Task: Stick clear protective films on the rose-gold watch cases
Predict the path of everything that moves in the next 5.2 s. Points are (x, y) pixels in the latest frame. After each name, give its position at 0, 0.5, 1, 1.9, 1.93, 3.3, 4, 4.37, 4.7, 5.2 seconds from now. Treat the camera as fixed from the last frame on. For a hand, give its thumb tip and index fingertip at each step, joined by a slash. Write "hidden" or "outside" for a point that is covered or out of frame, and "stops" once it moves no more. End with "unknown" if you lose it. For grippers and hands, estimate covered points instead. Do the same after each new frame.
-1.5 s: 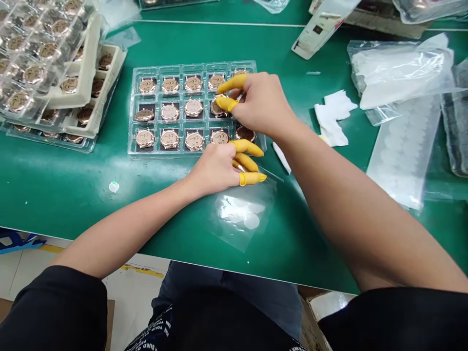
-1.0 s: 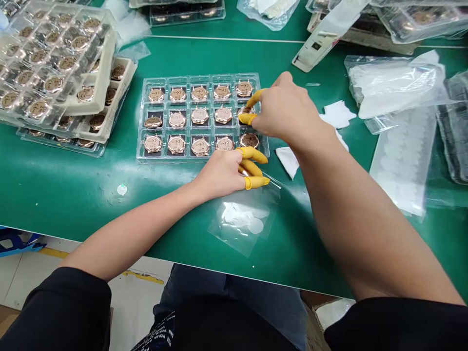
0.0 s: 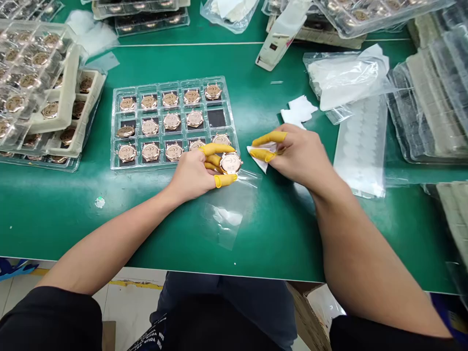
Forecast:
rose-gold watch case: (231, 163) (227, 163) (232, 163) (239, 170) (239, 170) (229, 163) (233, 165) (230, 159) (230, 162) (232, 164)
small white wiping cloth: (259, 158) (263, 150) (270, 139) stops
left hand: (235, 182)/(234, 154) (232, 182)/(234, 154) (236, 182)/(234, 152) (237, 189)/(244, 159) (237, 189)/(243, 159) (237, 180)/(236, 151) (236, 184)/(236, 153) (236, 178)/(233, 148) (237, 181)/(235, 151) (238, 184)/(237, 153)
right hand: (253, 152)/(255, 145) (230, 164)/(229, 164) (254, 149)/(249, 139) (249, 150)/(244, 150) (251, 148)/(246, 148) (232, 155)/(232, 159) (217, 172)/(230, 168) (241, 142)/(241, 158) (229, 162)/(236, 164) (238, 161)/(237, 163)

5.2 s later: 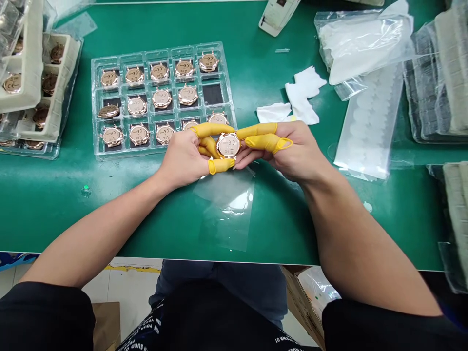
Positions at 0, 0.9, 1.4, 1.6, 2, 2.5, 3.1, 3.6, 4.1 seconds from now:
small white wiping cloth: (273, 113) (273, 113) (273, 113) (273, 113) (273, 113) (303, 121) (283, 100) stops
small yellow and white card: hidden hidden hidden (287, 128) (286, 122) (334, 97) (256, 139) (248, 147) (233, 146)
right hand: (234, 141)/(233, 145) (235, 147)/(231, 146) (264, 128)/(263, 122) (273, 143)/(272, 128) (277, 132)/(277, 113) (307, 117)/(340, 84) (250, 139)/(245, 138) (244, 153)/(234, 161) (252, 147)/(235, 163)

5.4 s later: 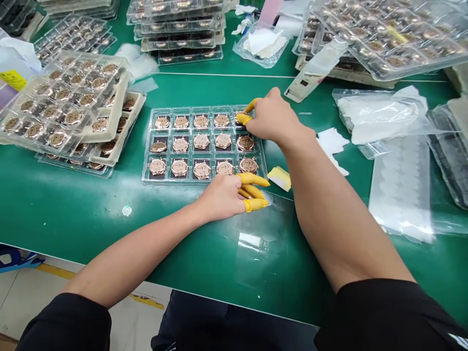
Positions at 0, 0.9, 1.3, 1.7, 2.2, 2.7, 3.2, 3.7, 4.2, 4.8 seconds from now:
rose-gold watch case: (242, 118) (264, 191) (263, 183) (258, 186) (261, 189) (257, 190) (269, 189) (266, 184) (268, 191) (268, 191)
small white wiping cloth: (339, 169) (339, 169) (326, 165) (260, 183) (287, 201) (257, 186) (314, 171) stops
left hand: (261, 207)/(269, 188) (265, 207)/(265, 177) (264, 205)/(262, 172) (261, 208)/(265, 178) (264, 208)/(267, 180) (263, 208)/(267, 180) (262, 205)/(269, 177) (267, 205)/(264, 173) (265, 210)/(269, 179) (272, 210)/(267, 179)
right hand: (236, 122)/(247, 116) (255, 190)/(257, 177) (328, 165)/(327, 164) (265, 186)/(261, 186) (265, 188)/(261, 187) (264, 185)/(261, 184) (283, 195)/(280, 177) (301, 189)/(310, 189) (263, 187)/(271, 192) (264, 182)/(272, 189)

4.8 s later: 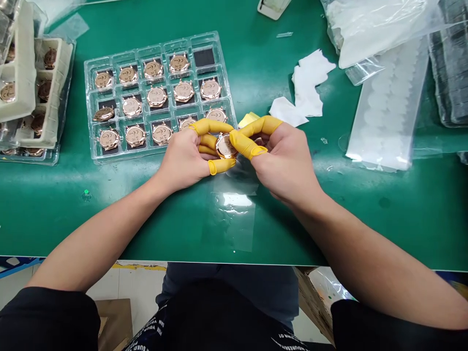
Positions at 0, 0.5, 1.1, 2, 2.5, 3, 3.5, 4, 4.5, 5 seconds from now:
rose-gold watch case: (227, 145) (229, 144) (229, 144) (205, 54) stops
rose-gold watch case: (179, 62) (179, 62) (179, 62) (179, 62) (172, 56) (232, 152) (224, 140) (219, 144) stops
small white wiping cloth: (287, 111) (287, 111) (287, 111) (287, 111) (287, 111) (287, 111) (285, 104) (244, 145) (239, 142) (242, 136)
left hand: (237, 168)/(232, 133) (234, 165)/(232, 132) (234, 167)/(232, 131) (231, 163)/(233, 129) (228, 163)/(234, 134) (234, 178)/(237, 141) (231, 164)/(223, 129) (230, 167)/(227, 133) stops
right hand: (223, 136)/(235, 144) (287, 92)/(300, 102) (218, 144)/(230, 147) (195, 43)/(207, 40) (165, 77)/(173, 55) (216, 164)/(231, 131) (277, 108)/(280, 98) (229, 142)/(226, 140) (222, 146)/(227, 145) (221, 145)/(226, 145)

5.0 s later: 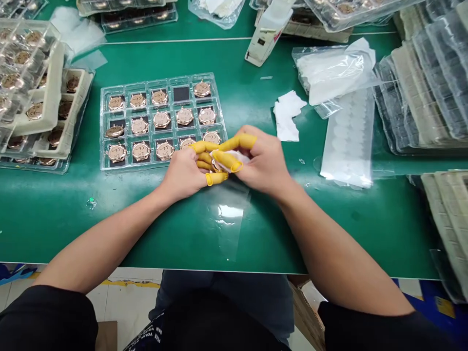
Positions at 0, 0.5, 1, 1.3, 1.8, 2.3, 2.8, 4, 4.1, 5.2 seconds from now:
rose-gold watch case: (218, 162) (222, 159) (229, 176) (229, 173) (222, 159) (221, 161) stops
small white wiping cloth: (234, 158) (256, 135) stops
small yellow and white card: (240, 146) (240, 146) (240, 146) (240, 146) (240, 146) (240, 146) (240, 146) (273, 137) (249, 158) (238, 115)
left hand: (227, 184)/(224, 155) (225, 177)/(222, 149) (228, 189)/(236, 169) (232, 191)/(232, 162) (226, 180)/(222, 149) (226, 180)/(224, 151) (225, 180)/(224, 151) (227, 182)/(226, 154) stops
right hand: (218, 164)/(222, 163) (243, 162)/(241, 140) (241, 168)/(243, 168) (239, 156)/(242, 154) (257, 137)/(260, 138) (223, 158)/(229, 161) (225, 157)/(230, 161) (267, 138)/(262, 141) (258, 151)/(251, 156) (244, 144)/(249, 125)

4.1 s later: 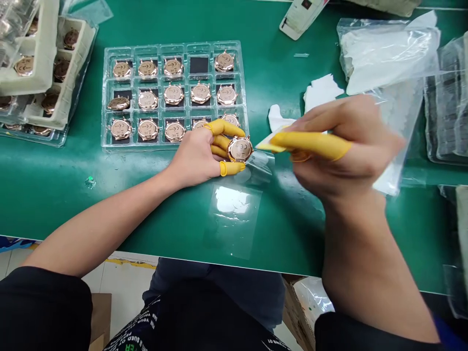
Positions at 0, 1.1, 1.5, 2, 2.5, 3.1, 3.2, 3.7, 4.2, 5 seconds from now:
rose-gold watch case: (240, 149) (239, 149) (240, 70) (214, 65) (194, 62) stops
rose-gold watch case: (173, 67) (173, 67) (173, 67) (172, 71) (234, 95) (237, 142) (236, 142) (234, 145) (235, 144) (243, 147)
small white wiping cloth: (279, 119) (279, 119) (279, 119) (279, 119) (279, 119) (279, 119) (279, 120) (243, 154) (244, 147) (282, 134)
small yellow and white card: (272, 144) (264, 91) stops
right hand: (287, 136)/(277, 142) (267, 128)/(276, 105) (233, 69)/(236, 58) (176, 69)/(183, 64) (220, 79)/(241, 35) (272, 115)/(278, 104) (273, 116)/(275, 108) (232, 153)/(231, 153) (239, 143)/(236, 144) (257, 153)/(250, 128)

